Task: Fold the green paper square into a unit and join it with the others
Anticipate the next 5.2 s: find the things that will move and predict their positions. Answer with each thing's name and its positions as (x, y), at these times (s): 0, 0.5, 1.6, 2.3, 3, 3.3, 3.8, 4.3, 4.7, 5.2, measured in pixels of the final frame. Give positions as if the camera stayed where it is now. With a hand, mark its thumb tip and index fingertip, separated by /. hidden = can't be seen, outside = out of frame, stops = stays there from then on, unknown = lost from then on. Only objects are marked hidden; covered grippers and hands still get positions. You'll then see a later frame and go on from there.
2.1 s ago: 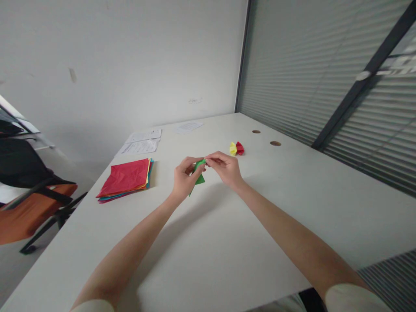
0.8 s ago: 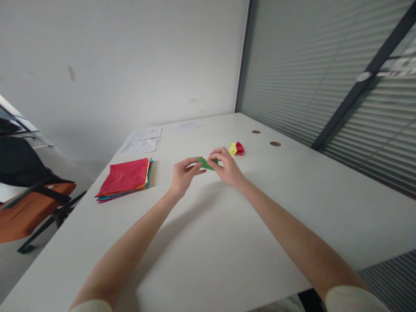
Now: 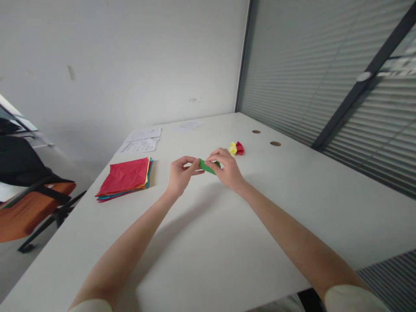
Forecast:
green folded paper: (207, 166) (208, 166) (207, 159) (213, 167) (214, 166) (216, 165) (214, 165) (215, 163) (210, 166) (195, 169)
left hand: (201, 160)/(199, 164) (204, 163)/(202, 164) (204, 165)/(198, 164) (208, 169)/(200, 171) (207, 169)/(200, 172) (207, 169)/(200, 172) (208, 165)/(195, 166) (204, 162)/(193, 160) (211, 168)/(205, 163) (214, 174)/(212, 170)
right hand: (206, 161)/(205, 164) (205, 161)/(204, 164) (212, 163)/(214, 162) (225, 167)/(231, 165) (229, 162)/(234, 160) (230, 161)/(235, 159) (228, 163)/(232, 162) (230, 162)/(235, 160) (225, 166)/(230, 164) (218, 173)/(217, 172)

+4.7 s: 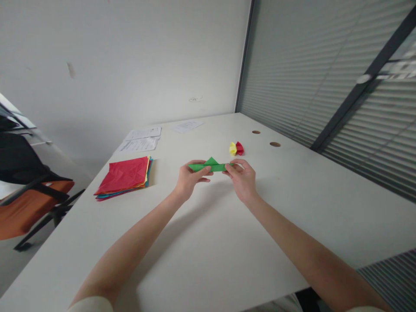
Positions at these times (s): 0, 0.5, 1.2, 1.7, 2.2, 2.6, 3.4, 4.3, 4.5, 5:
green folded paper: (211, 166) (195, 169) (196, 176) (198, 177) (197, 171) (194, 171) (196, 169) (198, 157) (200, 156) (204, 154)
left hand: (211, 168)/(205, 163) (215, 173)/(213, 170) (213, 175)/(212, 171) (215, 177)/(210, 179) (218, 176)/(213, 174) (215, 170)/(215, 170) (213, 166)/(212, 166) (197, 156)/(193, 156) (198, 156)/(194, 156) (200, 157)/(192, 160)
right hand: (225, 166)/(231, 164) (218, 173)/(218, 171) (219, 176)/(222, 170) (219, 174)/(219, 176) (220, 172)/(221, 173) (220, 174)/(221, 176) (218, 169)/(219, 172) (213, 156)/(215, 159) (214, 154)/(214, 158) (216, 153)/(218, 162)

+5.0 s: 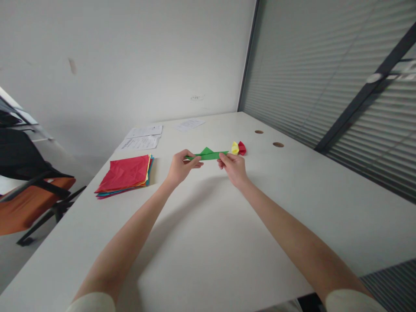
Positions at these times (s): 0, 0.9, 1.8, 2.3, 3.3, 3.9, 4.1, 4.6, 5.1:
green folded paper: (207, 154) (209, 155) (210, 157) (210, 156) (207, 159) (207, 157) (207, 157) (199, 160) (200, 159)
right hand: (220, 153)/(221, 162) (220, 152)/(224, 161) (222, 153)/(225, 163) (222, 151)/(228, 163) (219, 155)/(221, 164) (217, 155)/(220, 163) (217, 155)/(220, 164) (211, 160)/(213, 170) (214, 160)/(214, 168)

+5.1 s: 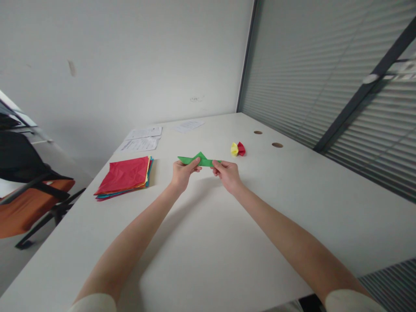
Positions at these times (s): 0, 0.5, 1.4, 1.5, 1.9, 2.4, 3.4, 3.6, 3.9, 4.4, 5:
green folded paper: (200, 159) (200, 170) (198, 177) (198, 177) stops
left hand: (200, 159)/(197, 162) (202, 158)/(203, 164) (212, 167)/(214, 172) (212, 167)/(214, 172) (210, 165)/(213, 170) (209, 164)/(211, 164) (209, 162)/(205, 165) (209, 165)/(206, 167) (205, 173)/(205, 174) (207, 173)/(205, 181) (207, 170)/(207, 175)
right hand: (213, 160)/(213, 169) (210, 161)/(208, 154) (212, 164)/(206, 162) (212, 165)/(206, 162) (213, 167)/(206, 165) (213, 165)/(205, 163) (213, 162)/(208, 160) (210, 162)/(209, 164) (208, 170)/(208, 173) stops

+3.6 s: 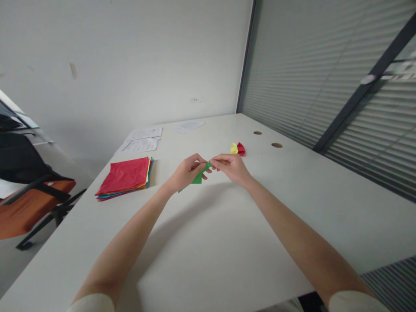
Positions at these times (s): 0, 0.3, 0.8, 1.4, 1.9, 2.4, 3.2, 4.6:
green folded paper: (196, 177) (196, 176) (195, 178) (195, 178) (195, 178) (194, 176) (193, 185) (194, 188)
left hand: (209, 165)/(206, 167) (205, 173)/(205, 174) (207, 173)/(205, 180) (207, 170)/(207, 175) (205, 169)/(206, 177) (205, 165)/(205, 173) (206, 169)/(200, 172) (209, 173)/(203, 175)
right hand: (210, 162)/(209, 164) (208, 170)/(208, 173) (209, 170)/(209, 174) (210, 169)/(210, 174) (208, 170)/(208, 174) (208, 168)/(204, 169) (207, 170)/(205, 174) (207, 171)/(207, 172)

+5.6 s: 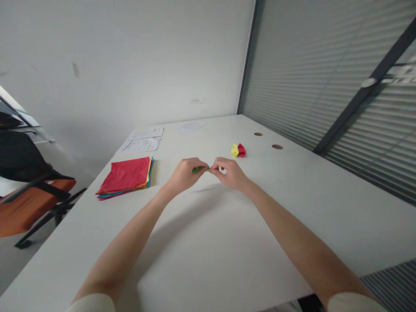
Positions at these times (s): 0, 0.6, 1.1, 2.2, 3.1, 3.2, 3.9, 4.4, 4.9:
green folded paper: (196, 171) (198, 172) (202, 170) (202, 171) (204, 168) (205, 166) (208, 161) (207, 158) (208, 155)
left hand: (206, 169)/(210, 170) (205, 170)/(209, 174) (205, 170)/(208, 172) (205, 171)/(203, 175) (202, 171)/(199, 176) (201, 171)/(199, 175) (200, 162)/(198, 169) (196, 157)/(194, 164) (195, 157)/(193, 162)
right hand: (209, 170)/(213, 174) (206, 173)/(211, 178) (206, 175)/(214, 178) (210, 170)/(215, 176) (211, 168)/(217, 175) (212, 166)/(218, 174) (221, 155)/(223, 168) (222, 153)/(226, 167) (225, 150)/(225, 162)

